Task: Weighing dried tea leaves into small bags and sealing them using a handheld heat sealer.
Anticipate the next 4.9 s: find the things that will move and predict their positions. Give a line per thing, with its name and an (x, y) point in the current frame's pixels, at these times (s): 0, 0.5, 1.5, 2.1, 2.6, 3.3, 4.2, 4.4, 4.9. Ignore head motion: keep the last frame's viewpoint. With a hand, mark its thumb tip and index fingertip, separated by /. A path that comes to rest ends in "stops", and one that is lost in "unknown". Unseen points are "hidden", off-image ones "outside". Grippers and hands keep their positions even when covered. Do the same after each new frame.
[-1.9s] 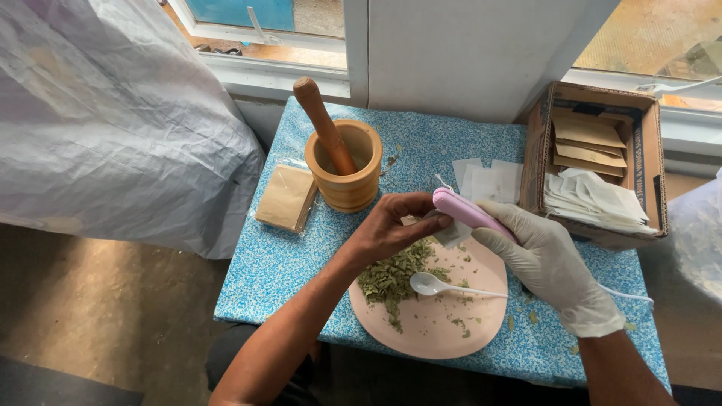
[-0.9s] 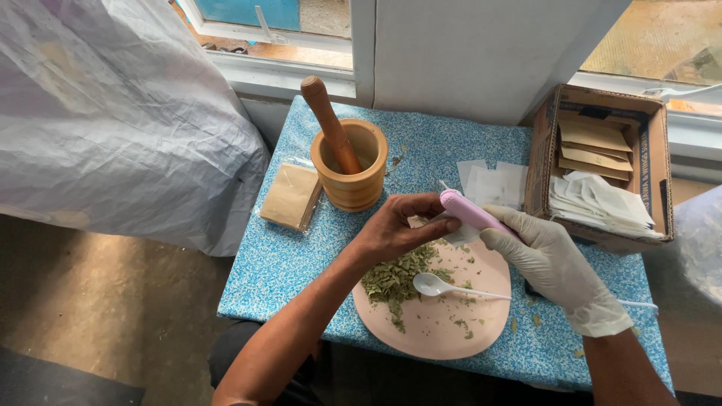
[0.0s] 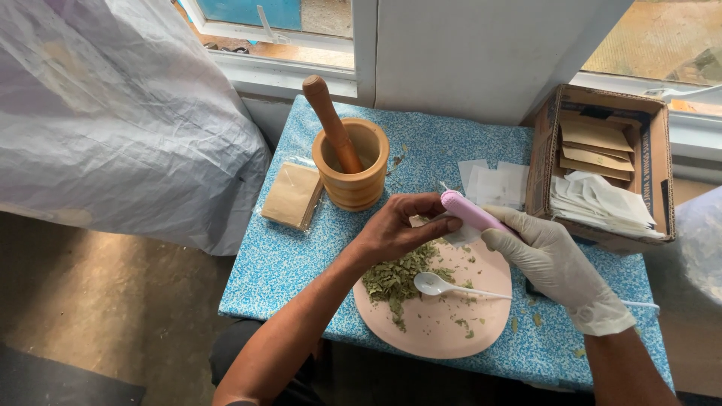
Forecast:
right hand: (487, 236)/(472, 209) (485, 235)/(473, 206) (485, 236)/(477, 203) stops

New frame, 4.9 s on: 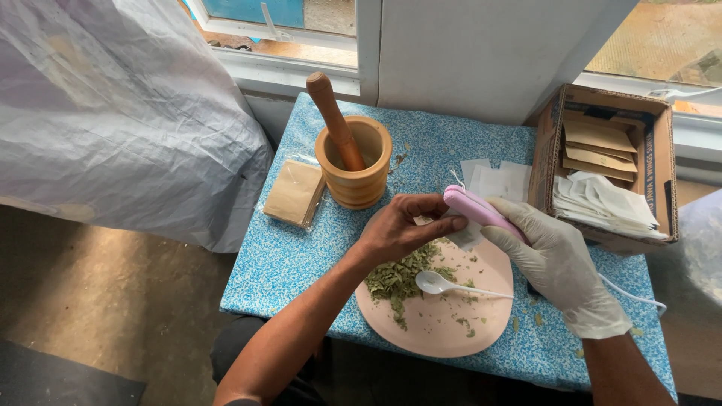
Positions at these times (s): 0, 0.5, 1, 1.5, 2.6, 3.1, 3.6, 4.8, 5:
pink handheld heat sealer: (493, 219) (495, 221) (499, 226) (598, 241) (621, 294) (616, 294) (621, 302) stops
white drawstring tea bag: (464, 230) (465, 230) (466, 233) (454, 204) (440, 207) (442, 210) (450, 225) (459, 239) (457, 239)
left hand: (459, 224)/(467, 220) (460, 225)/(464, 224) (463, 226)/(469, 219) (445, 206)/(444, 211) (430, 213)/(427, 218) (432, 217)/(435, 216) (439, 232)/(442, 231) (453, 245)/(456, 242) (453, 245)/(457, 241)
right hand: (488, 234)/(484, 198) (490, 235)/(482, 201) (493, 240)/(487, 205) (577, 248)/(580, 201) (602, 301)/(627, 304) (595, 303)/(625, 289) (606, 285)/(608, 268) (461, 237)/(457, 196) (457, 233)/(451, 221)

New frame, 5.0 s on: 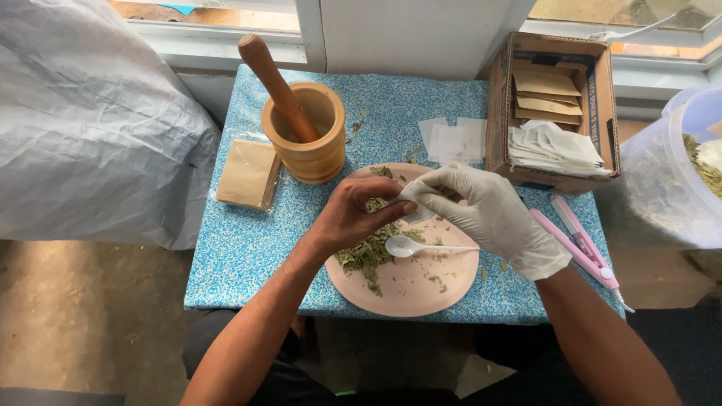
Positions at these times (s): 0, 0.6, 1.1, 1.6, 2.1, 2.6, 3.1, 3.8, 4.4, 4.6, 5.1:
white drawstring tea bag: (416, 201) (583, 106) (552, 139) hidden hidden hidden hidden hidden hidden hidden hidden
white drawstring tea bag: hidden hidden hidden hidden (456, 142) (456, 133) (410, 201) stops
left hand: (414, 207)/(417, 203) (384, 183)/(392, 176) (377, 180)/(386, 176) (377, 181)/(385, 176) (378, 179)/(387, 170) (379, 179)/(388, 170) (411, 215)/(406, 173) (397, 192)/(404, 166) (409, 210)/(413, 171) (403, 206)/(411, 171) (392, 200)/(401, 154)
right hand: (416, 194)/(409, 183) (591, 95)/(583, 93) (560, 148)/(563, 146) (501, 127)/(502, 125) (455, 155)/(460, 153) (464, 118)/(466, 109) (413, 196)/(412, 189) (428, 182)/(422, 176) (422, 199)/(418, 190) (421, 195)/(421, 189) (424, 208)/(413, 190)

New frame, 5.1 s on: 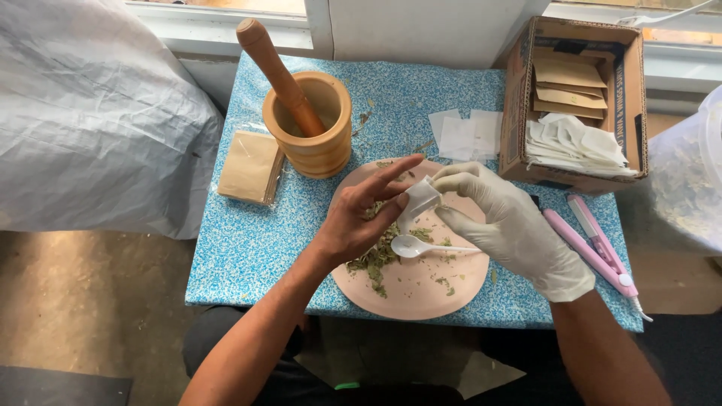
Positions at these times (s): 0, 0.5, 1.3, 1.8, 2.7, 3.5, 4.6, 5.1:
white drawstring tea bag: (417, 203) (426, 201) (416, 206) (419, 198) (407, 207) (361, 174) stops
white plastic spoon: (428, 247) (428, 247) (428, 247) (428, 247) (428, 247) (428, 249) (412, 300) (406, 271)
left hand: (403, 200)/(415, 153) (418, 211)/(429, 180) (408, 197)/(424, 174) (411, 205)/(413, 167) (422, 224)/(418, 158) (379, 191)/(375, 149) (382, 194)/(379, 140) (382, 196)/(380, 139)
right hand: (438, 210)/(427, 191) (439, 204)/(434, 203) (436, 209)/(429, 191) (449, 204)/(442, 192) (432, 212)/(421, 196) (454, 264)/(450, 239) (437, 297)/(430, 292) (425, 272)/(421, 269)

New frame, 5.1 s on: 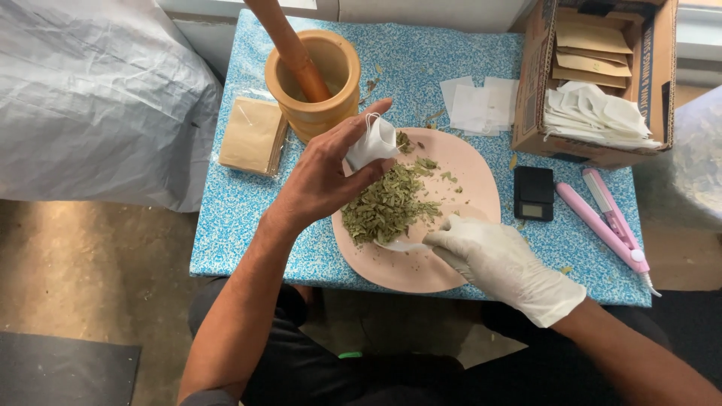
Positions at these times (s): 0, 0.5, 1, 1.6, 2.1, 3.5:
white drawstring tea bag: (371, 143) (376, 152) (393, 168) (410, 189) (416, 190) (381, 152)
white plastic spoon: (413, 246) (423, 223) (457, 203) (484, 179) (468, 178) (480, 149)
left hand: (391, 167)/(391, 105) (393, 172)/(396, 116) (408, 189)/(419, 132) (419, 211)/(436, 155) (422, 213)/(440, 160) (400, 168)/(399, 131)
right hand: (432, 247)/(427, 243) (447, 223)/(448, 226) (489, 209)/(482, 203) (525, 184)/(511, 169) (503, 183)/(488, 165) (507, 150)/(506, 130)

